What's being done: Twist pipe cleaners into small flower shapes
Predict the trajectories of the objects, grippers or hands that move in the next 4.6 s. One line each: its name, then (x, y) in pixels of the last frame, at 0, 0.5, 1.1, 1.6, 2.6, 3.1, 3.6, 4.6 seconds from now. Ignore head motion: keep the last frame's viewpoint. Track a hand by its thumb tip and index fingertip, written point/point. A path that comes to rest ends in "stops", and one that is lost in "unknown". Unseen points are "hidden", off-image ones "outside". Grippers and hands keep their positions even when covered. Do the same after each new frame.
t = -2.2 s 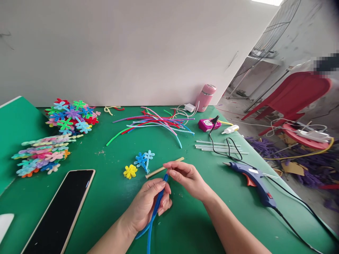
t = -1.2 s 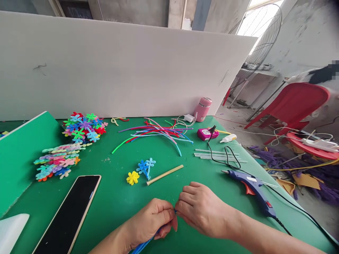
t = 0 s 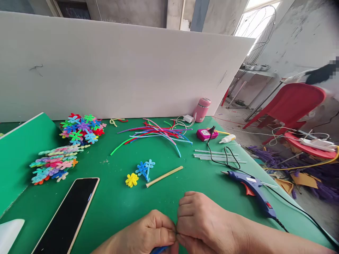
blue pipe cleaner: (160, 250) (158, 213) (156, 187) (156, 191) (161, 197) (156, 190) (157, 194) (165, 200)
left hand: (176, 234)/outside (172, 219)/(176, 238) (155, 174)/(159, 174) (158, 179)/(161, 177) (166, 187)/(166, 197) (158, 181)/(161, 179) (161, 184)/(164, 185) (166, 185)/(165, 189)
right hand: (181, 237)/(194, 243) (175, 212)/(182, 227) (161, 174)/(160, 168) (157, 189)/(157, 173) (163, 180)/(165, 185) (158, 192)/(156, 178) (160, 194)/(157, 177) (166, 195)/(163, 176)

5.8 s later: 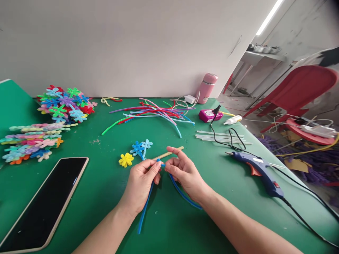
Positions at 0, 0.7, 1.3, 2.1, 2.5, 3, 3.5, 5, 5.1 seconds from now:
blue pipe cleaner: (160, 167) (159, 179) (157, 175) (163, 173) (160, 171) (167, 174) (169, 178) (169, 163) (168, 164)
left hand: (162, 163)/(163, 170) (164, 163)/(164, 175) (162, 162)/(165, 167) (166, 165)/(163, 176) (162, 164)/(160, 175) (165, 169)/(167, 178) (167, 169)/(169, 177) (169, 156)/(167, 165) (169, 157)/(166, 166)
right hand: (165, 164)/(167, 150) (167, 163)/(166, 152) (168, 169)/(163, 155) (170, 164)/(166, 154) (179, 151)/(176, 144) (175, 159)/(169, 151) (175, 163)/(167, 153) (176, 156)/(175, 139) (172, 157)/(170, 142)

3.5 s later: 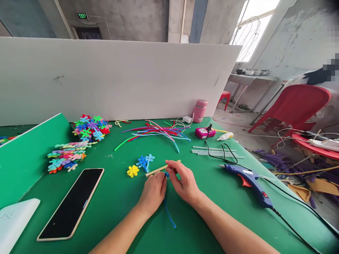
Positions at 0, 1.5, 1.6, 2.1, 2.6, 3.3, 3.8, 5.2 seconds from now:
blue pipe cleaner: (166, 183) (166, 172) (165, 172) (164, 173) (166, 173) (164, 173) (164, 173) (165, 176)
left hand: (165, 177)/(167, 185) (166, 165)/(165, 173) (166, 167)/(164, 174) (165, 166)/(163, 174) (167, 167)/(167, 173) (166, 166)/(167, 175) (168, 168)/(166, 176) (166, 170)/(164, 179)
right hand: (170, 170)/(163, 162) (171, 165)/(171, 153) (168, 166)/(167, 154) (167, 168)/(165, 159) (170, 169)/(166, 161) (170, 171)/(163, 162) (170, 172)/(163, 162) (170, 173)/(167, 159)

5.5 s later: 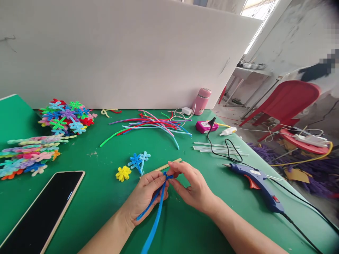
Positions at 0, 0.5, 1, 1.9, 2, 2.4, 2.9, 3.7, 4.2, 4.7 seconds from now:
blue pipe cleaner: (164, 185) (167, 184) (171, 181) (170, 186) (171, 186) (165, 177) (166, 175) (165, 176) (168, 180) (173, 178)
left hand: (168, 175)/(165, 184) (168, 178)/(163, 192) (169, 185)/(172, 196) (171, 180)/(171, 188) (172, 181)/(171, 189) (166, 173)/(165, 175) (165, 173)/(167, 178) (165, 177)/(163, 179) (172, 182)/(166, 190) (172, 183)/(168, 192)
right hand: (173, 180)/(168, 165) (172, 178)/(171, 160) (171, 178)/(169, 167) (173, 174)/(171, 160) (173, 174)/(170, 160) (173, 169)/(170, 160) (169, 178)/(166, 162) (171, 177)/(167, 162) (170, 179)/(167, 163) (175, 171)/(172, 157)

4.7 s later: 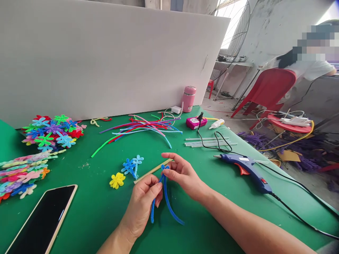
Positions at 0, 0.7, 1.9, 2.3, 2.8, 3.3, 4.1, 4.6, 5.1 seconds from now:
blue pipe cleaner: (164, 178) (164, 185) (156, 177) (154, 176) (153, 180) (157, 187) (157, 184) (157, 183) (157, 186)
left hand: (163, 183)/(160, 192) (168, 187)/(164, 197) (158, 176)/(160, 178) (156, 175)/(157, 179) (153, 173)/(155, 179) (162, 180)/(161, 189) (155, 173)/(161, 179) (159, 177)/(160, 182) (160, 177)/(161, 183)
right hand: (164, 171)/(162, 157) (162, 175)/(158, 163) (156, 184)/(154, 168) (156, 179)/(155, 166) (159, 186)/(153, 172) (158, 178)/(155, 166) (156, 188)/(154, 169) (160, 182)/(157, 163) (162, 173)/(162, 157)

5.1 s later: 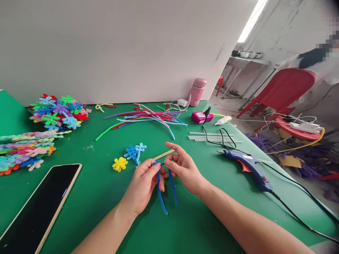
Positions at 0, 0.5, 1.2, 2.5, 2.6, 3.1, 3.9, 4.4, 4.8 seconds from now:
blue pipe cleaner: (159, 171) (156, 172) (149, 179) (142, 163) (147, 160) (158, 162) (148, 171) (150, 180) (149, 181)
left hand: (163, 163)/(163, 169) (161, 163)/(160, 171) (153, 170)/(152, 174) (143, 157)/(143, 159) (148, 155)/(148, 157) (162, 158)/(161, 163) (151, 168)/(147, 170) (152, 174)/(154, 176) (151, 169)/(151, 178)
right hand: (165, 160)/(165, 145) (163, 163)/(160, 151) (158, 177)/(152, 161) (150, 181)/(149, 182) (146, 190)/(147, 195) (148, 189)/(154, 213) (180, 146)/(177, 148) (157, 181)/(153, 177) (156, 182)/(153, 178)

